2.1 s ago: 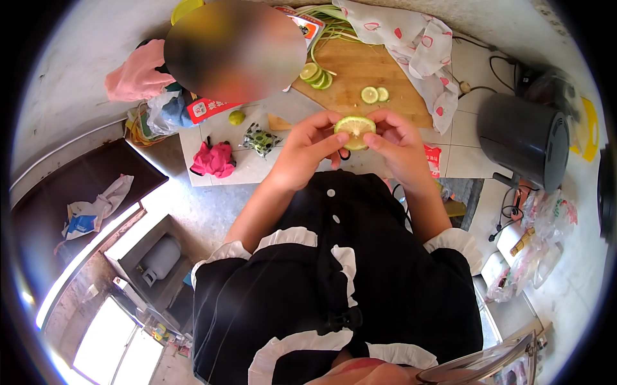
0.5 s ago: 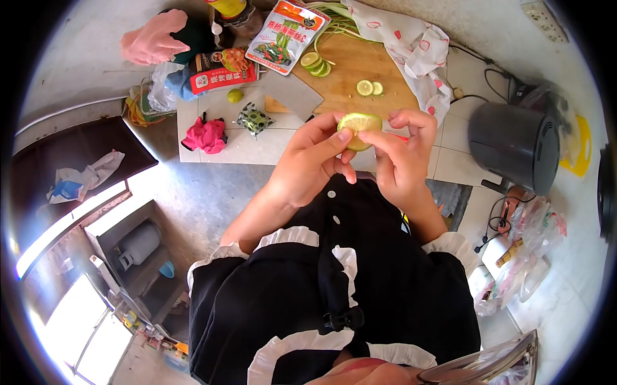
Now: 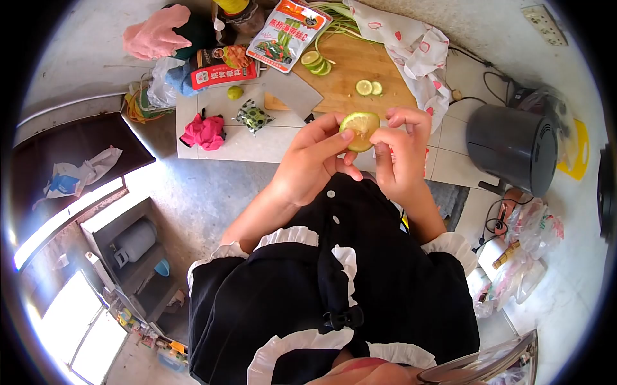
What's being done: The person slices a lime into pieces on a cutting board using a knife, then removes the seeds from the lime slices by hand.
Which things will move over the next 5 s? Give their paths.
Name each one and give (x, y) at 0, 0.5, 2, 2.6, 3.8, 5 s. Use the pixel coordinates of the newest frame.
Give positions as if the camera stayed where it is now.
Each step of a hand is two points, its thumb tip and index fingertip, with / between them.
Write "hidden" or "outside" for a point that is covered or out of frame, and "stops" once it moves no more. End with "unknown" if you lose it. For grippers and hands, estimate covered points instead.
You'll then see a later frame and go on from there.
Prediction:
large lime slice: (360, 131) (361, 127) (349, 111) (349, 105) (344, 112) (344, 114)
left hand: (349, 130)/(363, 126) (349, 127)/(362, 121) (340, 118)/(343, 112) (341, 118)/(342, 113) (335, 114)/(347, 107) (338, 116)/(349, 107)
right hand: (376, 141)/(371, 137) (380, 138)/(371, 131) (367, 133)/(368, 122) (355, 122)/(358, 111) (360, 120)/(366, 114) (363, 121)/(368, 110)

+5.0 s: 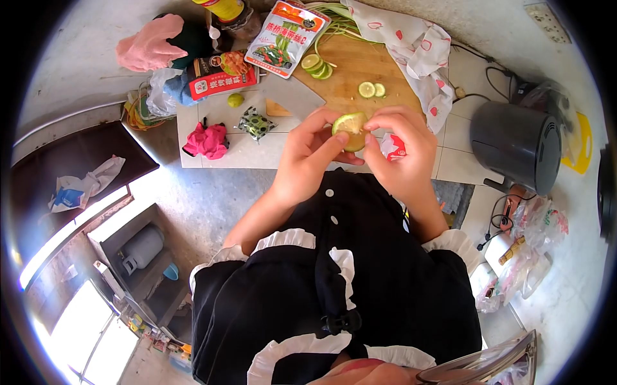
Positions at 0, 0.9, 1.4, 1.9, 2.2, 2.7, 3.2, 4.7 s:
large lime slice: (350, 131) (354, 126) (355, 111) (357, 101) (357, 101) (355, 109) (359, 121) (306, 69)
left hand: (344, 133)/(355, 123) (350, 133)/(357, 122) (350, 116)/(357, 106) (351, 106)/(364, 90) (346, 103)/(363, 93) (345, 111)/(358, 101) (354, 129)/(361, 118) (301, 73)/(299, 67)
right hand: (370, 137)/(375, 128) (369, 128)/(377, 121) (373, 117)/(377, 105) (373, 108)/(377, 97) (370, 113)/(373, 97) (367, 120)/(375, 108) (377, 129)/(382, 119) (374, 98)/(378, 83)

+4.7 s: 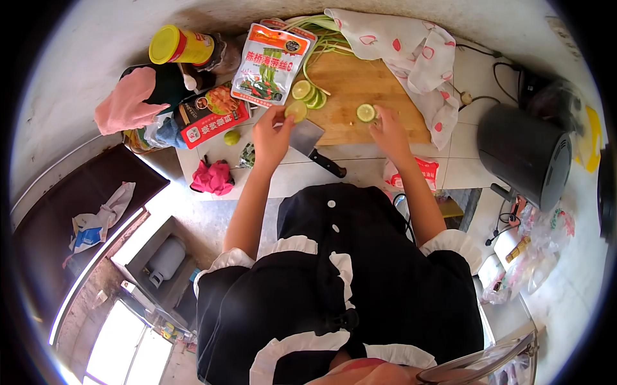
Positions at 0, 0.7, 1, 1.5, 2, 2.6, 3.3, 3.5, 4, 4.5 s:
large lime slice: (296, 112) (300, 89) (300, 88) (300, 85) (295, 89) hidden hidden hidden hidden hidden
medium lime slice: (365, 113) (366, 117) (361, 121) (336, 106) (306, 95) (295, 91) (295, 91) (295, 91) (302, 87) (305, 88)
small lime end piece: (378, 110) (378, 110) (378, 110) (378, 110) (378, 110) (377, 110) (341, 108) (331, 105) (327, 105) (326, 107)
left hand: (292, 118)/(289, 110) (296, 97)/(289, 86) (306, 99)/(296, 86) (306, 96)/(303, 94) (287, 126)/(286, 122) (279, 171)/(277, 165) (288, 118)/(287, 117) (289, 95)/(294, 101) (302, 90)/(299, 93) (305, 92)/(302, 92)
right hand: (373, 126)/(377, 108) (371, 121)/(373, 110) (365, 123)/(369, 118) (340, 107)/(344, 103) (309, 96)/(314, 88) (371, 114)/(376, 97) (335, 116)/(340, 97) (325, 113)/(328, 94) (320, 112)/(324, 90) (319, 113)/(317, 81)

